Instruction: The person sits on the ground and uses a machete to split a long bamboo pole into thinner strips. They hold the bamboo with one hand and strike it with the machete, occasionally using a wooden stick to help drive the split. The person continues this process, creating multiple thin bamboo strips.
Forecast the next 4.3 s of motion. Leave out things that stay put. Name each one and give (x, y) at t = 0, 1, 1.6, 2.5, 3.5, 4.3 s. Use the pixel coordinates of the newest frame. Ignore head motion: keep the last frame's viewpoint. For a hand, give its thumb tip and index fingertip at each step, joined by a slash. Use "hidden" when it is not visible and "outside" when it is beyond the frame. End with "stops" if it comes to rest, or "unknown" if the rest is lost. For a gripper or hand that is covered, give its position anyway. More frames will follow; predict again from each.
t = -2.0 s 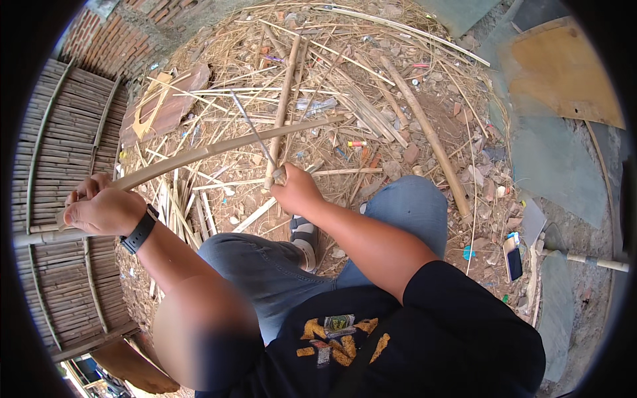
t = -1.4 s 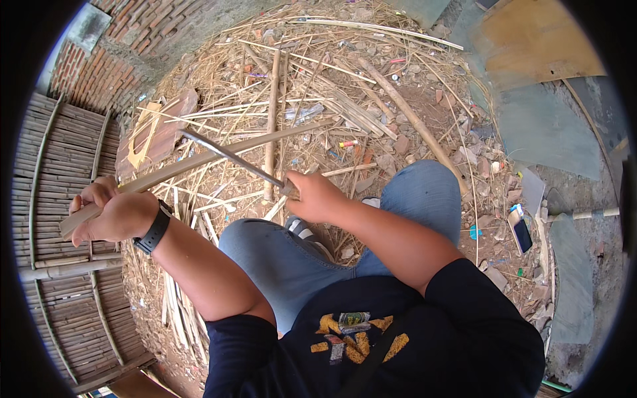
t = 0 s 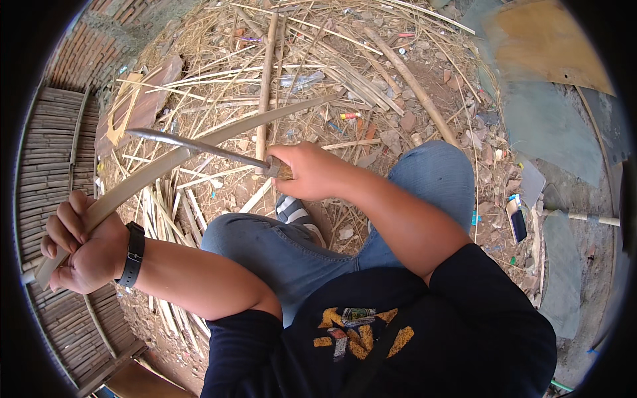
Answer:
machete with wooden handle: (214, 150) (241, 119) (231, 123) (231, 135) (262, 108) (261, 114)
thin flat bamboo strip: (187, 152) (172, 168) (154, 179) stops
left hand: (49, 286)/(58, 252) (64, 304)/(75, 263) (67, 301)/(80, 257) stops
right hand: (280, 184)/(278, 167) (291, 164)/(295, 149) (287, 171)/(291, 150) (284, 174)/(284, 151) (291, 152)/(299, 137) (289, 158)/(295, 139)

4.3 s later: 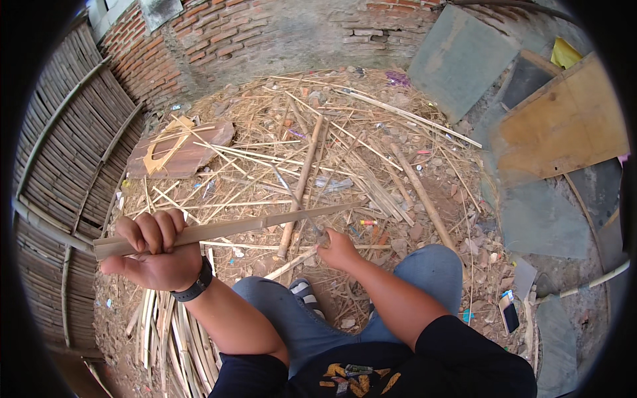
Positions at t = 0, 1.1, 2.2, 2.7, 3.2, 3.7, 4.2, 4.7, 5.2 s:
machete with wooden handle: (301, 206) (274, 206) (275, 216) (286, 208) (288, 207) (272, 213) (299, 205) (288, 206) (267, 214)
left hand: (102, 272)/(140, 247) (98, 268)/(134, 242) (98, 261)/(130, 235) stops
right hand: (316, 248)/(323, 234) (307, 254)/(312, 239) (307, 261)/(321, 246) (310, 253)/(318, 243) (307, 252)/(317, 237) (304, 258)/(311, 241) (310, 250)/(321, 235) (304, 253)/(315, 238) (298, 262)/(305, 241)

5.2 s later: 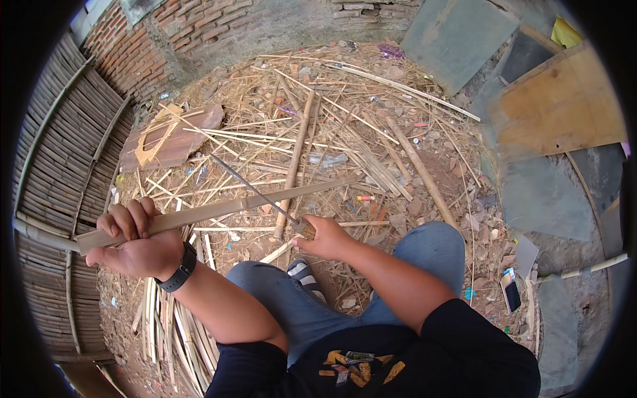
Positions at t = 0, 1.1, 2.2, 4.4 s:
machete with wooden handle: (261, 195) (296, 185) (286, 188) (314, 168)
thin flat bamboo strip: (228, 207) hidden (242, 217) (213, 202)
right hand: (295, 243)/(302, 220) (307, 229)/(316, 216) (318, 241)/(326, 222) (303, 220)/(303, 204)

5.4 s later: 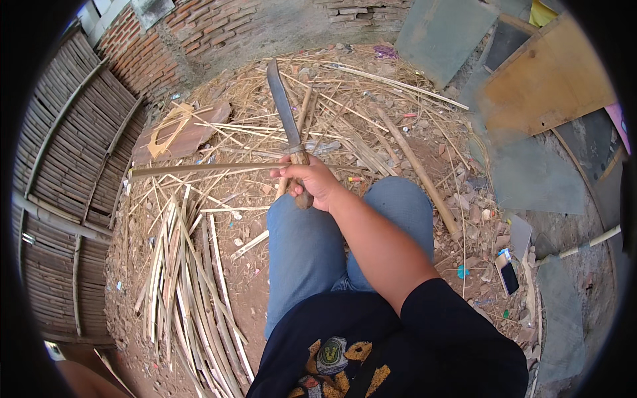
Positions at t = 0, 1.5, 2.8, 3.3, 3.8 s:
machete with wooden handle: (289, 127) (313, 116) (293, 133) (276, 171) (276, 169)
thin flat bamboo strip: (214, 167) (225, 156) (244, 139) (209, 160) (206, 148)
right hand: (285, 171)/(285, 162) (309, 162)/(302, 150) (310, 181)/(312, 170) (292, 206)/(296, 198) (290, 209)/(293, 201)

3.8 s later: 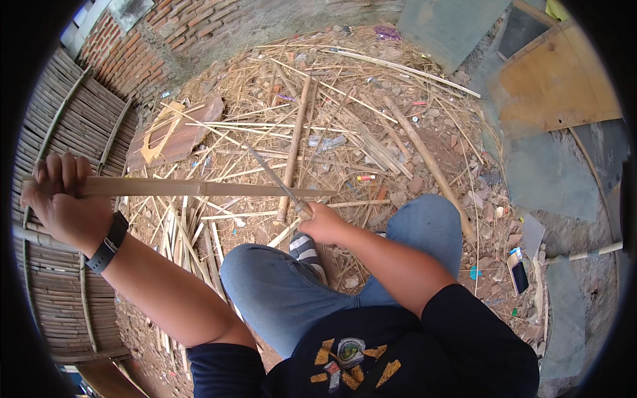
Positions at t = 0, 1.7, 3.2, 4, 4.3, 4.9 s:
machete with wooden handle: (279, 183) (329, 160) (403, 124) (360, 101) (345, 125) (447, 112)
thin flat bamboo strip: (191, 188) (91, 270) hidden hidden hidden hidden
wide split bamboo length: hidden hidden hidden (161, 302) (223, 168) (305, 133)
right hand: (298, 228)/(300, 218) (323, 197)/(329, 198) (392, 141)/(399, 145) (352, 149)/(358, 144) (355, 182)/(359, 176) (422, 145)/(424, 145)

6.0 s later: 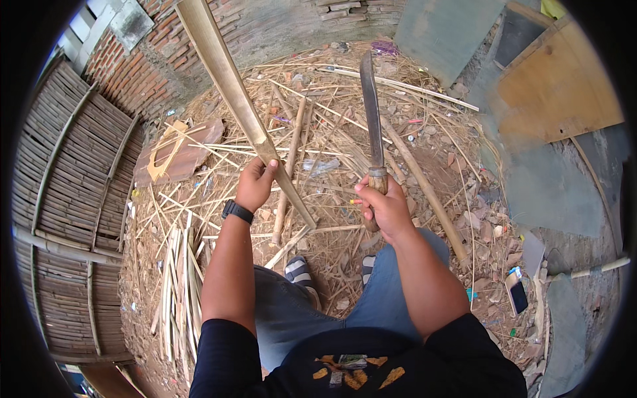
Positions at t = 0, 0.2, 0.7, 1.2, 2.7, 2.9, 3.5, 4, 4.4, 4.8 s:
machete with wooden handle: (375, 139) (374, 144) (334, 67) (181, 55) (118, 154) (113, 170) (97, 192) (91, 200) (84, 204) (69, 191)
wide split bamboo length: (263, 144) (269, 144) (261, 141) (263, 144) (154, 176) (173, 208) (208, 162) (204, 166) (191, 193) (214, 181)
left hand: (277, 161)/(279, 161) (282, 162)/(283, 159) (275, 163)/(275, 162) (274, 167)/(273, 164) (131, 189)/(160, 193) (119, 201)/(150, 198) (98, 227)/(123, 218) (89, 233)/(115, 229) (81, 235)/(104, 224) (68, 231)/(84, 217)
right hand: (360, 187)/(365, 184) (361, 193)/(367, 191) (324, 139)/(330, 131) (183, 109)/(205, 102) (146, 217)/(158, 135) (187, 178)/(212, 109) (197, 171)/(202, 165) (194, 178)/(199, 171) (294, 166)/(307, 137) (443, 248)/(451, 243)

